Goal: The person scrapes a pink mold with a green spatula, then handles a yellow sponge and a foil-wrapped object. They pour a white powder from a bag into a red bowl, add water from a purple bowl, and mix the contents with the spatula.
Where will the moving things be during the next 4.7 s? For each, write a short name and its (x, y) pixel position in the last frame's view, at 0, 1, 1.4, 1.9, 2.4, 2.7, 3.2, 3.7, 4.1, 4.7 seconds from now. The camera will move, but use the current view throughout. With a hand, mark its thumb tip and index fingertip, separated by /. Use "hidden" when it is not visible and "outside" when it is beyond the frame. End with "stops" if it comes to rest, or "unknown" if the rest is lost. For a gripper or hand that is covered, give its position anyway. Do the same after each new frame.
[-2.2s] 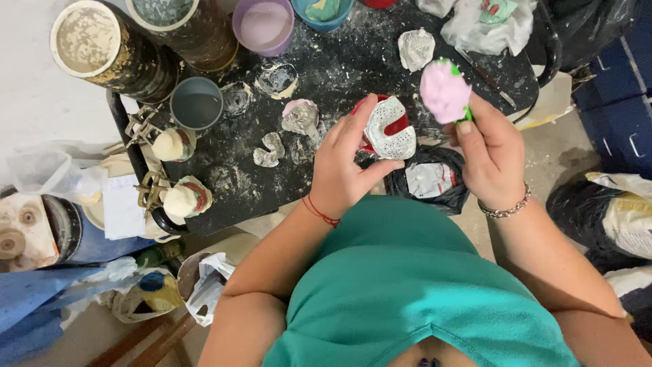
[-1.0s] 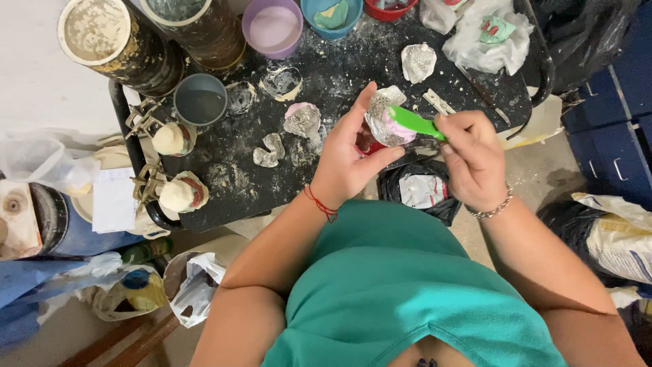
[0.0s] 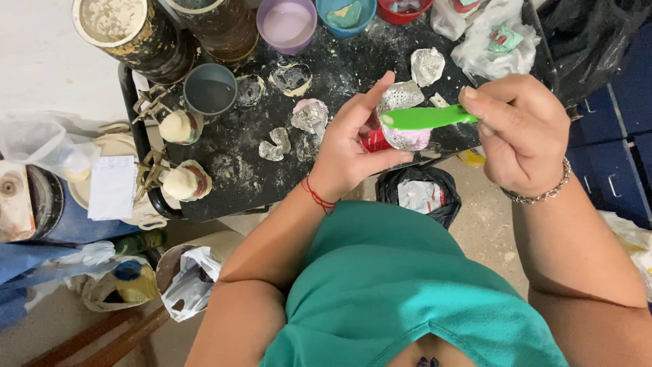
green spatula: (433, 117) (427, 107) (437, 113) (438, 108) (417, 133) (432, 128) (455, 119) (406, 136) (417, 110) (415, 114)
perforated metal impression tray with pink paste: (403, 115) (404, 140) (394, 135) (391, 124) (374, 111) (371, 111) (368, 106) (360, 106) (377, 111) (375, 108)
left hand: (410, 156)/(388, 77) (410, 178)/(400, 93) (401, 183)/(384, 94) (402, 155)/(377, 90) (393, 146)/(363, 85) (391, 147)/(356, 81) (384, 143)/(343, 78) (379, 143)/(337, 80) (395, 149)/(355, 83) (393, 139)/(351, 77)
right hand: (490, 118)/(465, 96) (460, 115)/(444, 96) (453, 126)/(445, 105) (474, 132)/(462, 109) (465, 141)/(432, 127) (469, 131)/(447, 122) (482, 136)/(471, 113) (422, 160)/(418, 135) (422, 148)/(429, 116) (419, 159)/(422, 122)

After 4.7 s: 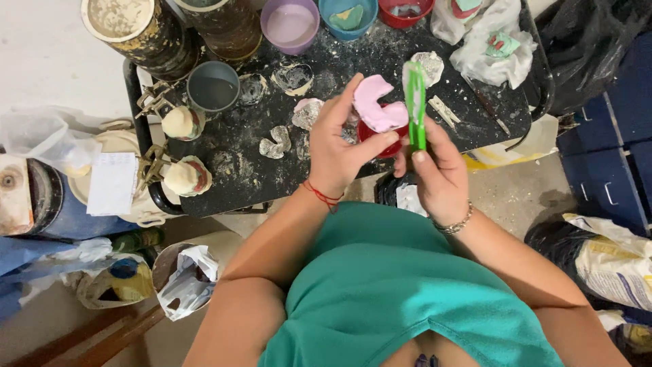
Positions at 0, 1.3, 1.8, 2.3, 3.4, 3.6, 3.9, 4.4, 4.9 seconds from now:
green spatula: (416, 112) (386, 133) (395, 127) stops
perforated metal impression tray with pink paste: (377, 104) (343, 89) (387, 128) (421, 163) (525, 138) (527, 142) (536, 136) stops
yellow and green dental cast: (347, 18) (347, 18) (347, 18) (347, 18) (356, 19) (359, 17) outside outside outside
left hand: (393, 135)/(354, 74) (363, 114)/(322, 66) (393, 175)/(372, 90) (411, 205)/(425, 111) (337, 18)/(337, 23) (338, 21)/(339, 26) (351, 10)/(342, 12) outside outside
right hand: (419, 156)/(422, 120) (401, 160)/(399, 135) (394, 156)/(411, 105) (409, 215)/(494, 102) (529, 175)/(571, 105) (534, 177)/(573, 110) (537, 173)/(577, 106) (539, 177)/(577, 115) (541, 175)/(570, 113)

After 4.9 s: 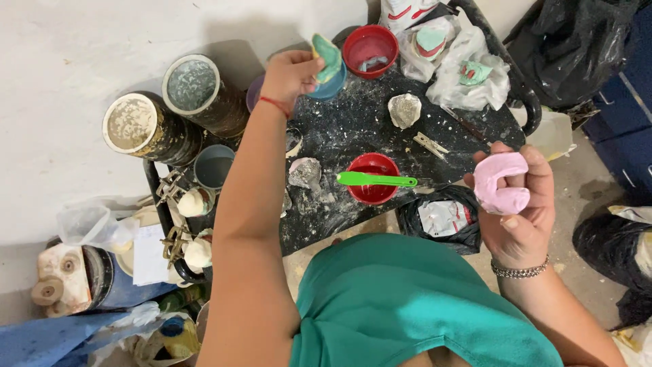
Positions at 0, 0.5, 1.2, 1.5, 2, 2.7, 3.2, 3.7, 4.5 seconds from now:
perforated metal impression tray with pink paste: (500, 183) (477, 192) (396, 184) (406, 185) (392, 194) (401, 186) (404, 189) (406, 196) (415, 207)
yellow and green dental cast: (326, 59) (333, 130) (358, 188) (351, 197) (354, 209) (352, 216) (354, 219) (355, 227) (384, 227)
left hand: (324, 62)/(325, 64) (338, 127)/(349, 118) (375, 172)/(377, 154) (372, 178)/(372, 157) (383, 187)/(383, 165) (384, 189)/(388, 164) (388, 192)/(391, 172) (388, 199)/(390, 179) (406, 227)/(406, 186)
right hand: (506, 223)/(525, 153) (482, 232)/(500, 169) (390, 210)/(397, 156) (406, 216)/(419, 163) (390, 218)/(399, 178) (394, 221)/(408, 177) (397, 227)/(413, 174) (399, 232)/(412, 183) (423, 212)/(427, 168)

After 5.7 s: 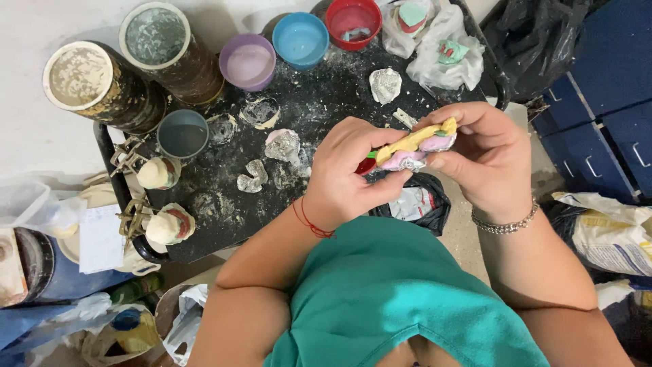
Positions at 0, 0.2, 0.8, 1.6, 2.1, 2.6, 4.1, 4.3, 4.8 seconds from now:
perforated metal impression tray with pink paste: (418, 153) (422, 150) (419, 166) (370, 114) (385, 125) (371, 116) (377, 115) (377, 113) (372, 117)
yellow and green dental cast: (415, 140) (416, 138) (397, 135) (369, 131) (386, 143) (370, 137) (375, 135) (370, 134) (365, 134)
left hand: (407, 168)/(402, 140) (413, 179)/(392, 127) (421, 155)/(417, 161) (379, 142)/(355, 103) (405, 138)/(378, 121) (383, 131)/(363, 113) (373, 125)/(372, 110) (379, 118)/(370, 111) (359, 124)/(358, 118)
right hand: (428, 162)/(435, 121) (432, 154)/(447, 101) (412, 133)/(409, 109) (400, 229)/(473, 133) (387, 231)/(467, 133) (409, 198)/(490, 121) (384, 209)/(458, 126) (371, 215)/(423, 136) (377, 182)/(408, 129)

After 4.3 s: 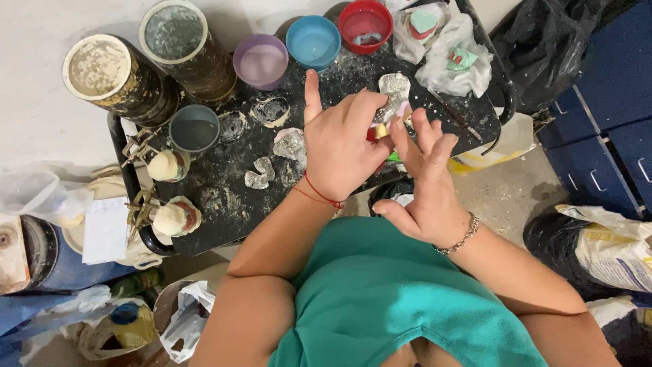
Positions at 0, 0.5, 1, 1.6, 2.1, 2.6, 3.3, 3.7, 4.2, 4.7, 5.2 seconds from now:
perforated metal impression tray with pink paste: (389, 110) (383, 115) (401, 134) (391, 148) (417, 185) (407, 164) (389, 157) (376, 156) (373, 159) (387, 152) (394, 148)
yellow and green dental cast: (381, 131) (376, 131) (379, 145) (382, 165) (401, 171) (420, 177) (388, 180) (375, 171) (371, 177) (391, 179) (420, 157)
left hand: (391, 115)/(382, 107) (370, 121)/(369, 114) (389, 138)/(397, 123) (397, 147)/(390, 138) (412, 198)/(407, 172) (399, 167)/(393, 146) (394, 159)/(373, 145) (386, 167)/(355, 142) (353, 192)/(353, 147) (390, 155)/(372, 139) (370, 138)/(383, 135)
right hand: (379, 210)/(433, 133) (386, 178)/(418, 127) (405, 215)/(422, 180) (507, 201)/(552, 127) (427, 183)/(436, 166) (422, 192)/(464, 141) (439, 261)/(478, 149) (431, 258)/(507, 158) (435, 248)/(512, 160) (433, 244)/(513, 162) (387, 242)/(418, 218)

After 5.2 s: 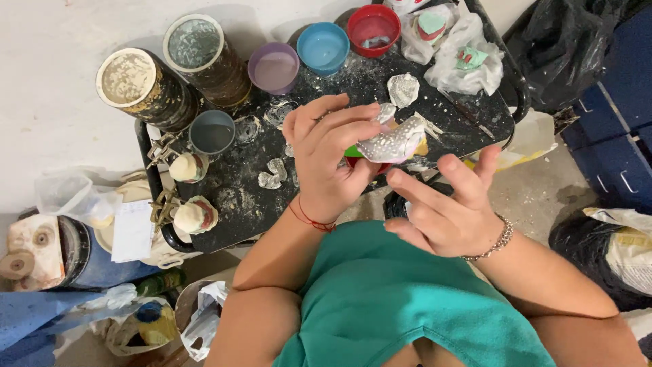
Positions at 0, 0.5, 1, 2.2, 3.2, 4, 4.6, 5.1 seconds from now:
green spatula: (354, 152) (354, 152) (354, 152) (354, 152) (354, 152) (354, 152) (382, 141) (389, 146)
perforated metal impression tray with pink paste: (391, 139) (393, 136) (398, 150) (252, 160) (244, 169) stops
left hand: (371, 132)/(382, 127) (366, 139)/(381, 125) (385, 145)/(395, 146) (246, 171)/(243, 155) (263, 183)/(263, 147) (389, 175)/(382, 119) (405, 163)/(375, 112) (352, 148)/(328, 117)
right hand: (390, 233)/(422, 211) (411, 200)/(420, 192) (463, 221)/(510, 140) (381, 176)/(373, 139) (395, 174)/(405, 136) (412, 194)/(408, 194) (407, 150)/(395, 129) (415, 166)/(409, 163)

